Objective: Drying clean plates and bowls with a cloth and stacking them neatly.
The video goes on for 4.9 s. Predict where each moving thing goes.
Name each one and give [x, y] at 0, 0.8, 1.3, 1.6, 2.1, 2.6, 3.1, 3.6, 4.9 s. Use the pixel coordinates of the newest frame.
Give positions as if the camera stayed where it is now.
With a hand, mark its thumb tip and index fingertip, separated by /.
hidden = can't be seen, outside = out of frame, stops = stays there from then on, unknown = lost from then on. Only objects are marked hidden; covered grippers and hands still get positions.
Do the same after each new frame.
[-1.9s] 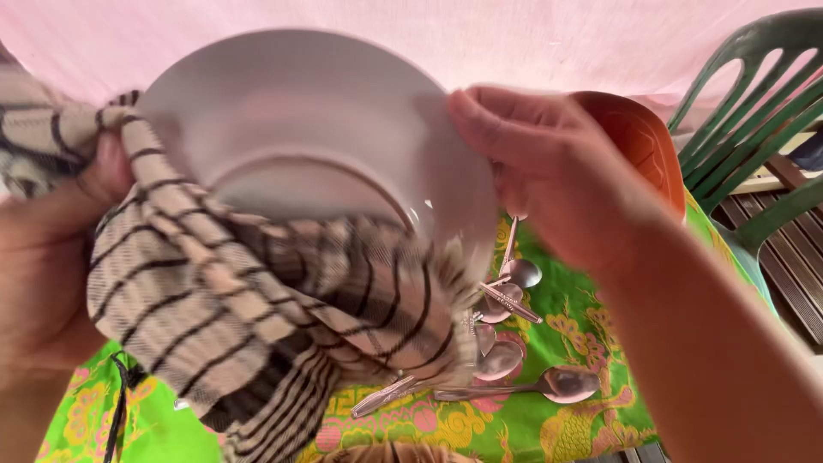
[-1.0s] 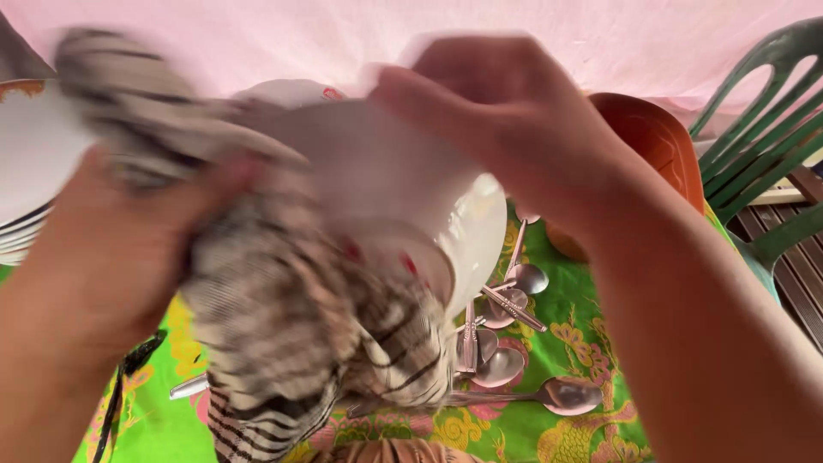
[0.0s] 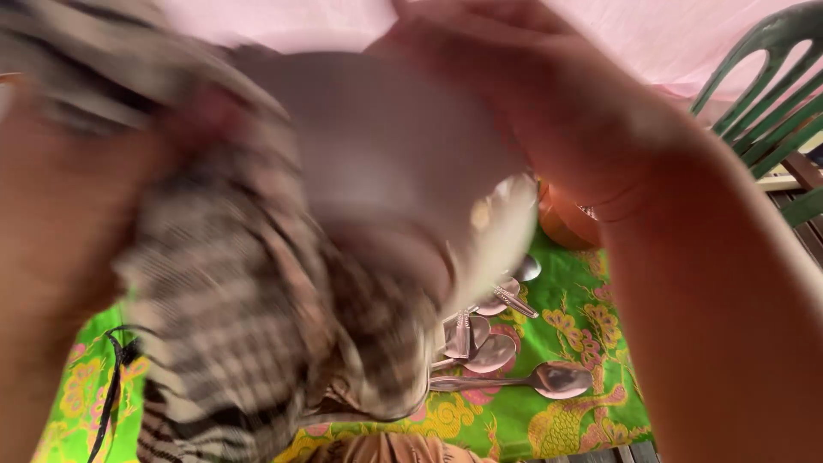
black-and-cream checked cloth: [225, 257] [310, 263] [269, 273] [242, 271] [265, 236] [256, 283] [267, 272] [257, 303] [249, 319]
white plate with blue flowers: [366, 206] [421, 246] [356, 218] [393, 246] [330, 133] [378, 202] [326, 156] [366, 241] [330, 179]
left hand: [234, 133]/[234, 94] [357, 220]/[355, 144] [213, 114]/[232, 112] [271, 198]/[282, 168] [127, 81]/[164, 90] [232, 167]/[244, 128] [125, 106]/[165, 110] [198, 160]/[197, 115] [228, 170]/[262, 173]
right hand: [394, 106]/[381, 151] [348, 156]/[339, 183] [443, 74]/[392, 109] [427, 91]/[374, 138] [483, 45]/[416, 70] [438, 69]/[387, 116] [477, 75]/[417, 84] [393, 113]/[363, 175] [271, 303]/[275, 219]

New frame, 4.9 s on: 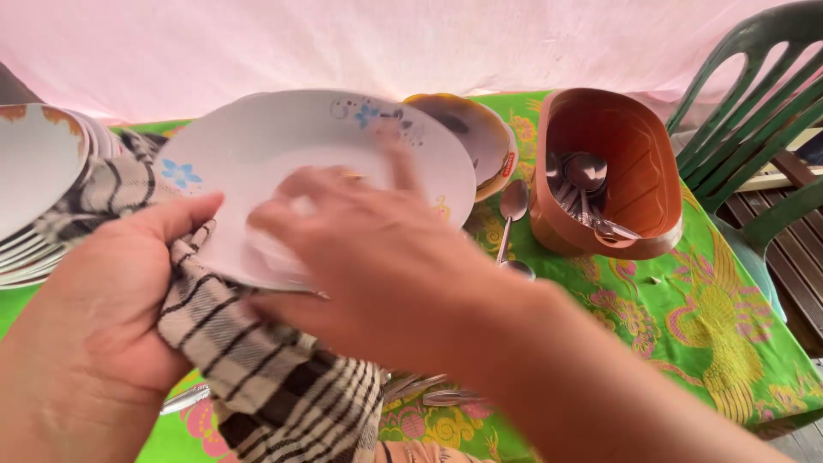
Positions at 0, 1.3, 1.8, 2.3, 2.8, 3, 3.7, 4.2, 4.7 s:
black-and-cream checked cloth: [238, 334] [274, 263] [285, 204] [307, 229] [281, 218] [276, 225] [339, 181] [325, 175] [218, 152]
white plate with blue flowers: [315, 193] [298, 256] [298, 222] [325, 246] [343, 214] [351, 241] [333, 290] [344, 267] [328, 255]
left hand: [213, 189]/[247, 190] [326, 250]/[312, 194] [333, 268]/[342, 155] [305, 264]/[324, 198] [373, 318]/[396, 234] [254, 257]/[288, 222] [342, 201]/[440, 113] [312, 182]/[312, 95] [262, 168]/[228, 53]
right hand: [250, 316]/[254, 235] [445, 143]/[376, 143] [411, 125]/[363, 119] [434, 128]/[358, 133] [462, 111]/[368, 116] [469, 136]/[394, 137] [376, 250]/[333, 184] [391, 242]/[339, 200] [381, 240]/[333, 168]

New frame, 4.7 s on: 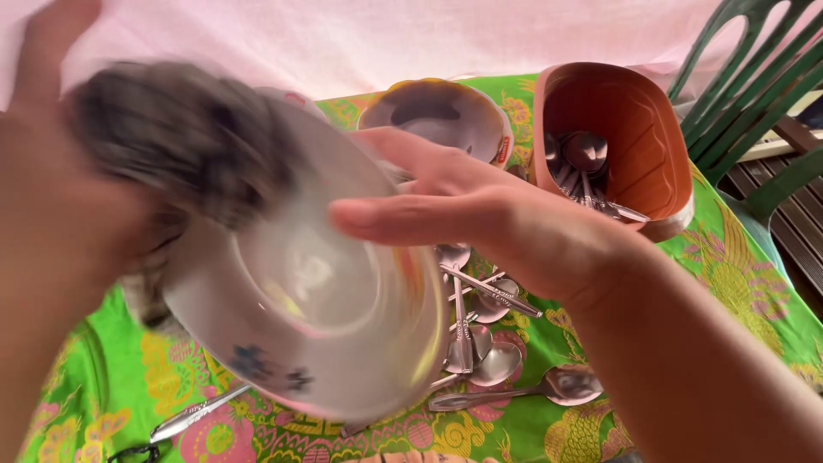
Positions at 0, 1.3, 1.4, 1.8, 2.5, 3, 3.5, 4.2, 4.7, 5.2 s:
black-and-cream checked cloth: [180, 154] [328, 215] [303, 190] [293, 201] [222, 181] [167, 198] [245, 203] [193, 190] [298, 224] [182, 224]
white plate with blue flowers: [306, 257] [327, 293] [329, 280] [344, 291] [347, 253] [318, 189] [338, 281] [333, 225] [369, 303] [313, 207]
left hand: [230, 169]/[180, 46] [282, 184]/[360, 41] [287, 185]/[304, 19] [287, 203]/[312, 72] [238, 194]/[162, 33] [199, 155]/[189, 90] [263, 205]/[192, 43] [201, 162]/[133, 50] [282, 231]/[274, 83] [203, 204]/[150, 130]
right hand: [356, 238]/[303, 163] [368, 270]/[328, 246] [379, 263]/[333, 237] [363, 253]/[328, 241] [414, 254]/[353, 222] [410, 235]/[373, 187] [382, 282]/[305, 232] [414, 251]/[360, 204] [382, 264]/[335, 259] [415, 241]/[363, 201]

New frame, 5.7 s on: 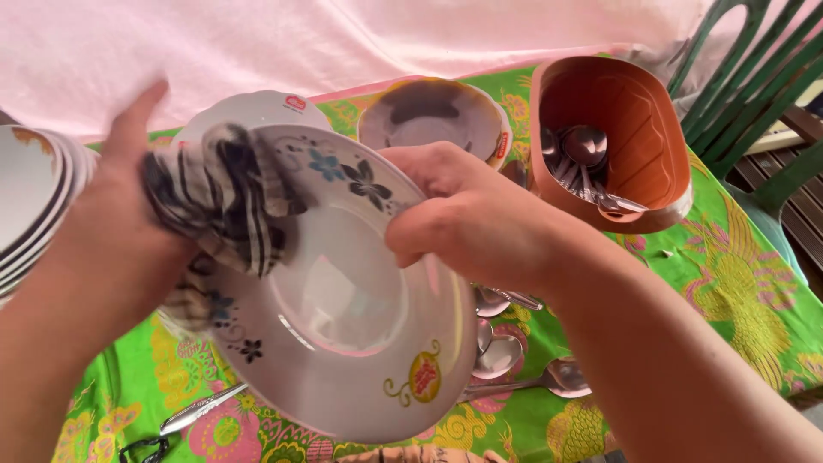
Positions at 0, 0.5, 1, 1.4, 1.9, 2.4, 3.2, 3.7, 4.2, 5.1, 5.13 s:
black-and-cream checked cloth: [219, 212] [127, 207] [264, 203] [183, 240] [156, 207] [200, 250] [149, 249] [71, 269] [114, 265] [162, 251] [139, 256]
white plate with blue flowers: [337, 277] [284, 234] [284, 306] [269, 334] [222, 293] [263, 335] [267, 306] [211, 254] [250, 325] [219, 329] [227, 326]
left hand: [233, 219]/[154, 79] [159, 197]/[161, 160] [243, 202]/[249, 27] [222, 233]/[204, 78] [152, 201]/[124, 115] [185, 255]/[189, 62] [150, 250]/[75, 100] [63, 202]/[17, 152] [135, 254]/[85, 99] [168, 253]/[161, 111] [154, 254]/[125, 117]
right hand: [396, 253]/[324, 220] [355, 173]/[308, 150] [356, 288]/[325, 278] [277, 287]/[204, 273] [293, 307]/[242, 269] [301, 286]/[249, 272] [288, 277]/[241, 239] [245, 248]/[209, 147] [266, 268]/[213, 252] [253, 289]/[210, 270] [257, 288]/[208, 269]

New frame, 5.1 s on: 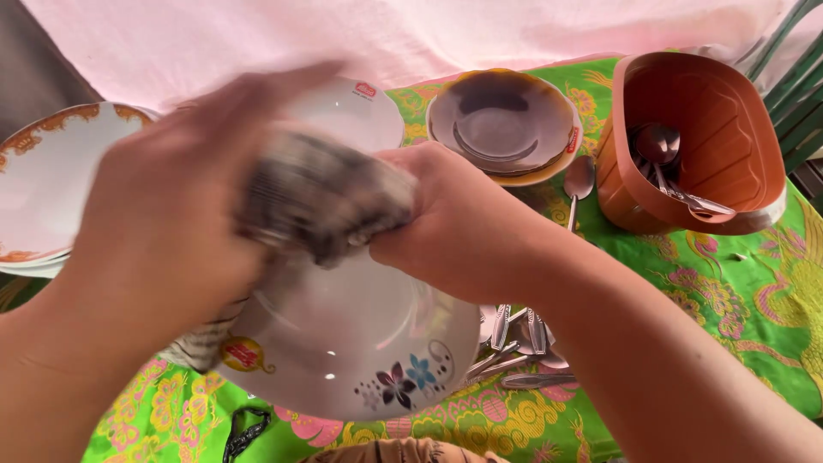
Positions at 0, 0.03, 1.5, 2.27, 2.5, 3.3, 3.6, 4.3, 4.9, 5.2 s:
black-and-cream checked cloth: [309, 206] [276, 212] [264, 230] [250, 258] [314, 245] [213, 206] [224, 270] [235, 278] [245, 276] [254, 281]
white plate with blue flowers: [347, 286] [349, 285] [346, 281] [357, 296] [371, 301] [327, 264] [307, 181] [299, 152] [310, 155] [307, 153]
left hand: [299, 210]/[340, 64] [280, 213]/[285, 74] [270, 226]/[242, 128] [261, 245]/[216, 83] [286, 239]/[297, 122] [225, 175]/[210, 99] [221, 242]/[206, 206] [218, 177]/[235, 158] [239, 176]/[235, 153] [250, 193]/[255, 178]
right hand: [370, 252]/[330, 231] [374, 251]/[329, 230] [344, 225]/[328, 173] [381, 271]/[319, 248] [357, 272]/[327, 243] [371, 238]/[337, 218] [383, 174]/[374, 117] [372, 141]/[376, 118] [379, 148]/[397, 139] [374, 155]/[392, 126]

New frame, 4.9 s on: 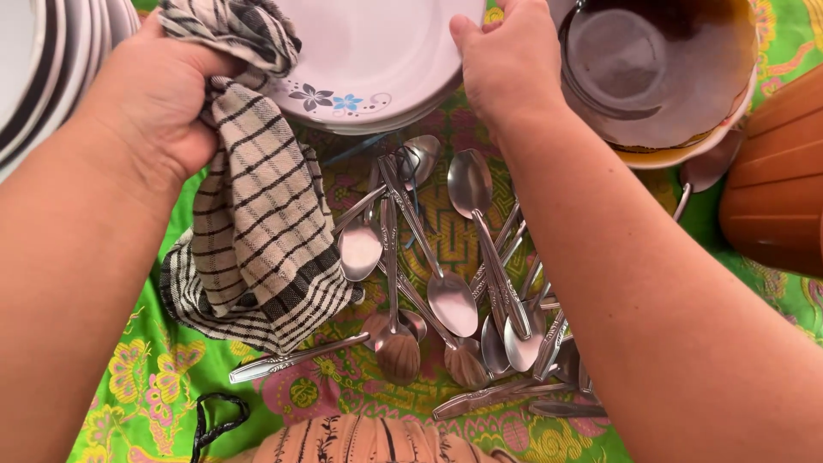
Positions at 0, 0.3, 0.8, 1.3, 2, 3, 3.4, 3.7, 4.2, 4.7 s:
black-and-cream checked cloth: [257, 193] [268, 198] outside [28, 196] outside [212, 223] [255, 215] [336, 175] [248, 179] [260, 153]
white plate with blue flowers: [354, 19] [351, 15] outside stops
white plate with brown rim: [6, 45] [6, 45] [6, 45] outside [186, 90] [374, 205] [387, 177] [323, 272] [346, 214] [346, 221]
left hand: [247, 40]/outside [262, 70]/[270, 44] outside outside outside [336, 247]/[361, 165] [389, 299]/[403, 199] [324, 155]/[333, 46] [393, 214]/[417, 101] [418, 175]/[417, 36]
right hand: [454, 23]/[479, 11] [447, 35]/outside [76, 2]/outside [58, 26]/outside outside [580, 58]/[441, 61] [603, 36]/[476, 38] [498, 36]/[386, 32] [529, 48]/[441, 37] [553, 47]/[447, 32]

